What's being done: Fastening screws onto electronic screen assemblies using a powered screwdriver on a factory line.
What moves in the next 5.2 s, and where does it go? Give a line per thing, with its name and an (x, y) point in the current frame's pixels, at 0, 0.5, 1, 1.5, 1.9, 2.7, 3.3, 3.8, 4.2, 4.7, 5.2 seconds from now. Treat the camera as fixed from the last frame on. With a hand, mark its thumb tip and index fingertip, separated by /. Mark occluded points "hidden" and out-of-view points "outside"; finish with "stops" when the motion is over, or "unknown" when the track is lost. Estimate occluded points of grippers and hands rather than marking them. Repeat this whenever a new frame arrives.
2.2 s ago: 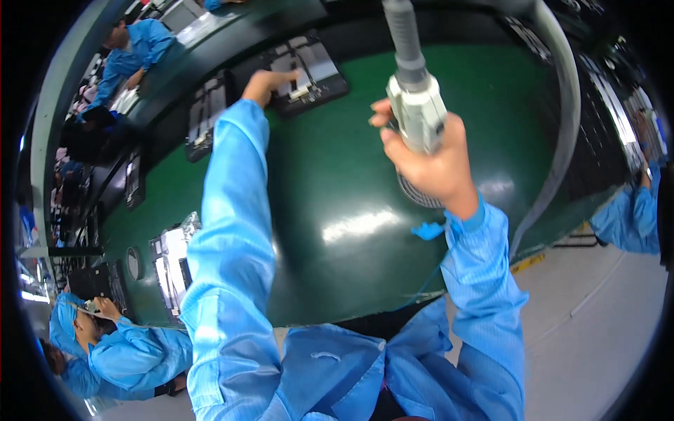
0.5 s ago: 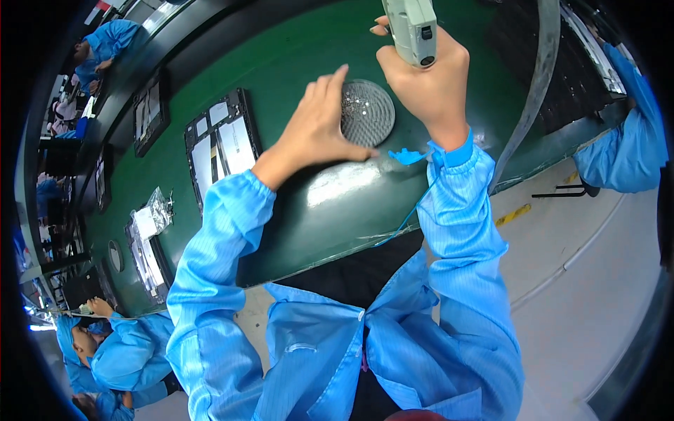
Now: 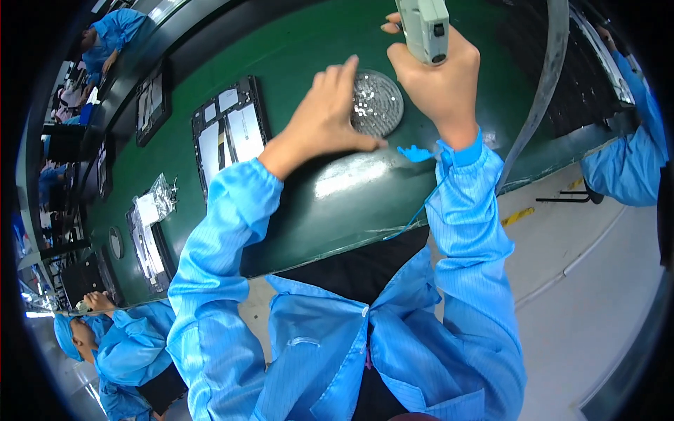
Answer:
pale green powered screwdriver: (424, 25) (429, 27) (431, 25) (430, 25) (412, 17) (389, 18) (403, 28) (393, 29) (395, 27) (392, 27) (398, 21)
round perforated screw tray: (372, 104) (373, 123) (371, 112) (371, 108) (348, 103) stops
small metal bracket: hidden hidden hidden hidden hidden hidden hidden (173, 145) (170, 142) (181, 141) (189, 133)
left hand: (378, 145)/(351, 59) (383, 160)/(342, 73) (386, 146)/(339, 70) (383, 149)/(348, 60) (274, 135)/(260, 92) (167, 176)/(164, 175) (162, 146)/(177, 154) (183, 145)/(187, 132) (175, 146)/(181, 134) (171, 143)/(180, 131) (183, 139)/(184, 128)
right hand: (399, 42)/(407, 34) (399, 46)/(392, 18) (400, 45)/(393, 16) (397, 45)/(393, 27) (377, 43)/(373, 26) (350, 43)/(342, 22) (359, 50)/(349, 38) (353, 46)/(348, 48) (354, 47)/(348, 50) (354, 52)/(344, 31) (356, 47)/(346, 26)

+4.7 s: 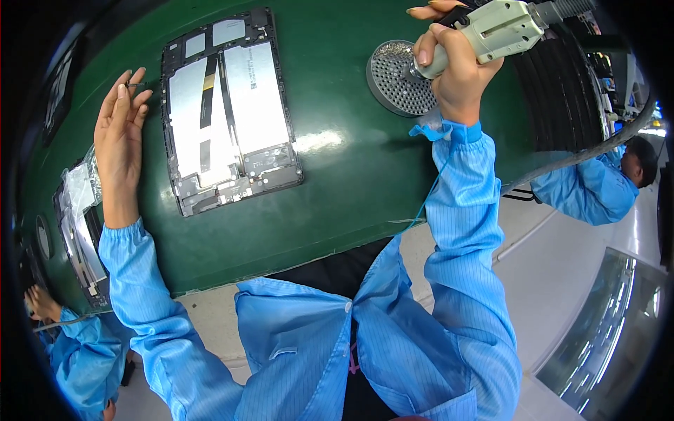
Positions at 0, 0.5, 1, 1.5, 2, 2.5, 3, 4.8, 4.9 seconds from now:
pale green powered screwdriver: (497, 32) (498, 27) (503, 30) outside (184, 34) (180, 56) (177, 69) hidden hidden
small metal bracket: (135, 85) (148, 74) (186, 23) (194, 67) (206, 63) (208, 67) hidden hidden hidden
left hand: (122, 85)/(134, 72) (139, 80)/(142, 68) (172, 31)/(178, 27) (177, 77)/(184, 70) (190, 74)/(198, 69) (194, 69)/(201, 72) (164, 89)/(179, 79) (188, 72)/(197, 73) (188, 73)/(198, 74)
right hand: (441, 30)/(437, 4) (438, 24)/outside (449, 21)/outside outside outside outside (139, 4)/outside (134, 14)/(130, 9) (138, 15)/(132, 21)

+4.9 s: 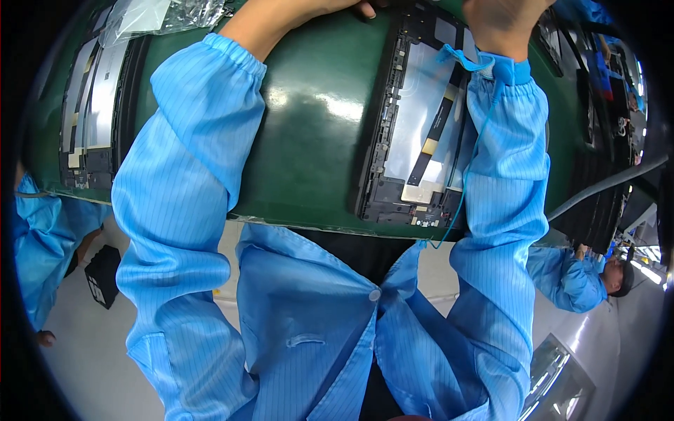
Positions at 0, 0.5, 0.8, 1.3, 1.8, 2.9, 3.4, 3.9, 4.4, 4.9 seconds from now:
pale green powered screwdriver: hidden hidden hidden (611, 146) (598, 131) (589, 93) (605, 120) (608, 130) (598, 137) (593, 129)
black and silver screen assembly: (423, 118) (423, 118) (423, 118) (442, 113) outside hidden hidden hidden hidden hidden
black and silver screen assembly: hidden (554, 24) (554, 24) (554, 24) (554, 24) outside (403, 79) (391, 103) stops
left hand: outside outside (427, 146)/(361, 98) (425, 137)/(363, 85) outside outside (353, 55)/(325, 8) outside outside outside

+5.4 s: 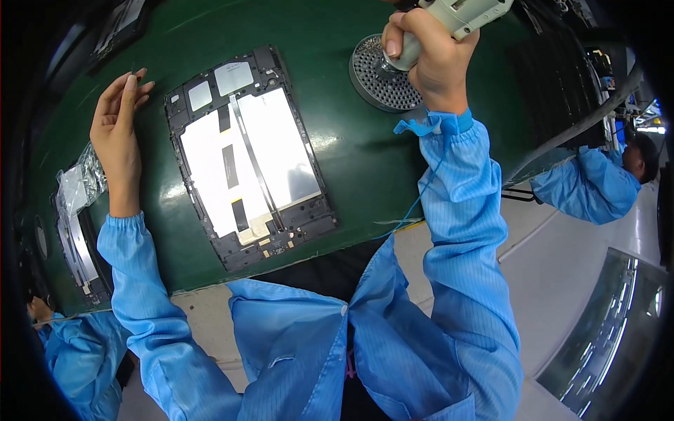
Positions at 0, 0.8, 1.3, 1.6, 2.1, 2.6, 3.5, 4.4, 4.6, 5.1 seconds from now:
pale green powered screwdriver: (465, 13) (470, 8) outside (147, 63) (152, 76) (156, 81) (158, 90) outside outside outside
black and silver screen assembly: (249, 158) (249, 158) (249, 158) (249, 158) (249, 158) (249, 158) (249, 158) (249, 158) (249, 158) (198, 24)
small metal bracket: (134, 76) (159, 67) (177, 83) (180, 86) hidden hidden hidden hidden hidden hidden
left hand: (130, 83)/(133, 72) (149, 82)/(152, 72) (166, 90)/(171, 85) (175, 88)/(176, 81) (169, 90)/(172, 87) (167, 91)/(173, 85) (168, 91)/(173, 83) (240, 165)/(188, 168) (271, 188)/(206, 189) (161, 26)/(159, 41)
right hand: (405, 18)/outside (405, 15)/outside outside (119, 27)/(104, 16) (118, 36)/(110, 28) (120, 37)/(113, 30) (118, 36)/(112, 43) (153, 3)/outside outside outside

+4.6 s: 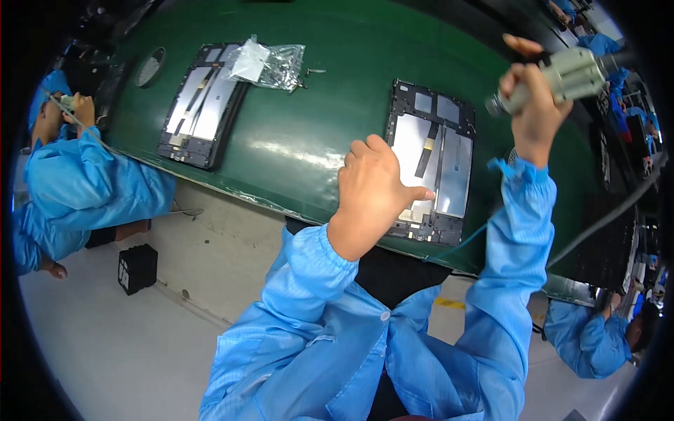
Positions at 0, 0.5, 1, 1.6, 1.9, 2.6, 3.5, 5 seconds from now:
pale green powered screwdriver: (567, 77) (593, 141) (559, 130) (526, 84) (545, 101) (588, 130) (581, 154) (592, 161)
black and silver screen assembly: (427, 163) (427, 45) (409, 2) hidden hidden hidden hidden hidden
black and silver screen assembly: (544, 74) (544, 74) (544, 74) (528, 55) (506, 37) (421, 153) stops
small metal bracket: (316, 71) (316, 71) (316, 71) (316, 71) (316, 71) (316, 71) (376, 28) (399, 59)
left hand: (419, 193)/(376, 158) (414, 25)/(393, 29) (457, 12)/(438, 4) (508, 22)/(494, 21) (451, 5)/outside (368, 112)/(352, 99) (363, 31)/(364, 23) (387, 55)/(385, 50)
right hand: (519, 61)/(517, 43) (560, 131)/(561, 111) (534, 126)/(542, 109) (516, 107)/(529, 96) (537, 112)/(547, 100) (558, 122)/(559, 102) (555, 144)/(556, 128) (560, 141)/(564, 124)

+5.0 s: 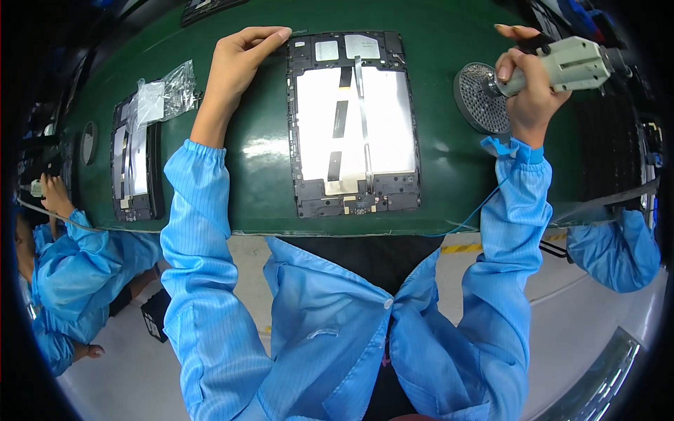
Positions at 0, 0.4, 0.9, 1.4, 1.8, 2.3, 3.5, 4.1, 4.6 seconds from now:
pale green powered screwdriver: (569, 65) (565, 56) (565, 66) (577, 63) (550, 62) (543, 62) (594, 93) (552, 78) (566, 65)
left hand: (283, 35)/(283, 29) (280, 36)/(281, 33) (282, 38)/(280, 34) (280, 40)/(282, 34) (275, 40)/(281, 32) (274, 41)/(280, 32) (483, 97)/(486, 90) (321, 2)/outside (274, 36)/(279, 30)
right hand: (519, 50)/(517, 28) (519, 45)/(516, 29) (525, 47)/(524, 26) (526, 46)/(523, 38) (515, 44)/(511, 23) (513, 45)/(507, 27) (557, 66)/(557, 36) (537, 52)/(534, 31) (529, 48)/(527, 28)

